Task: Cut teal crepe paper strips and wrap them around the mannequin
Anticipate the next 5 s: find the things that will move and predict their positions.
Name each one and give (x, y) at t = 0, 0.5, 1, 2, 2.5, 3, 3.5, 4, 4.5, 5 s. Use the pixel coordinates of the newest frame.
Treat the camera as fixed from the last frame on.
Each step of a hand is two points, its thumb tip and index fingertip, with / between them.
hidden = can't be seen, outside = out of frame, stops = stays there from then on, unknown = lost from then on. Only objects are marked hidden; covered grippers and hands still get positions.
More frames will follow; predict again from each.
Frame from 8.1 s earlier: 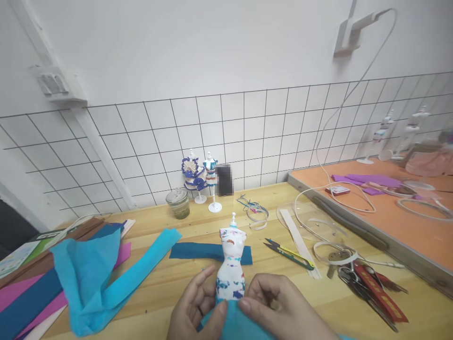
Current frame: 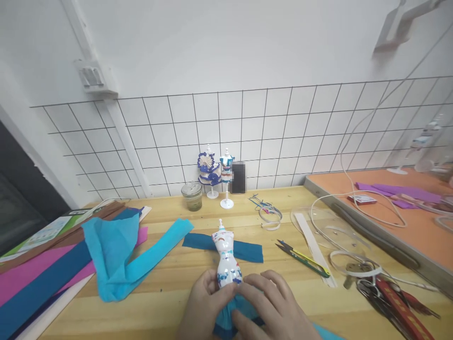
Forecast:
small white mannequin with colored flecks: (226, 260) (226, 259) (223, 253) (237, 262) (233, 259) (235, 263) (240, 263) (239, 265) (235, 265) (233, 265)
teal crepe paper skirt strip: (234, 312) (231, 308) (234, 302) (246, 315) (247, 314) (251, 318) (253, 317) (254, 319) (251, 320) (250, 318)
left hand: (240, 282)/(234, 279) (239, 281)/(234, 276) (233, 277)/(232, 266) (244, 296)/(239, 265) (243, 297)/(237, 263) (244, 302)/(237, 267) (248, 312)/(244, 269) (253, 311)/(243, 272) (247, 304)/(238, 271) (242, 305)/(235, 267)

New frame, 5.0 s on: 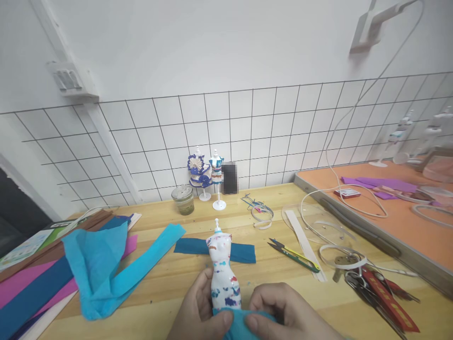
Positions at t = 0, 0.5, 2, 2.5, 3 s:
left hand: (230, 312)/(225, 272) (239, 313)/(231, 276) (238, 323)/(237, 284) (235, 326)/(234, 279) (243, 335)/(237, 278)
right hand: (246, 318)/(253, 329) (243, 322)/(242, 326) (248, 333)/(254, 333) unknown

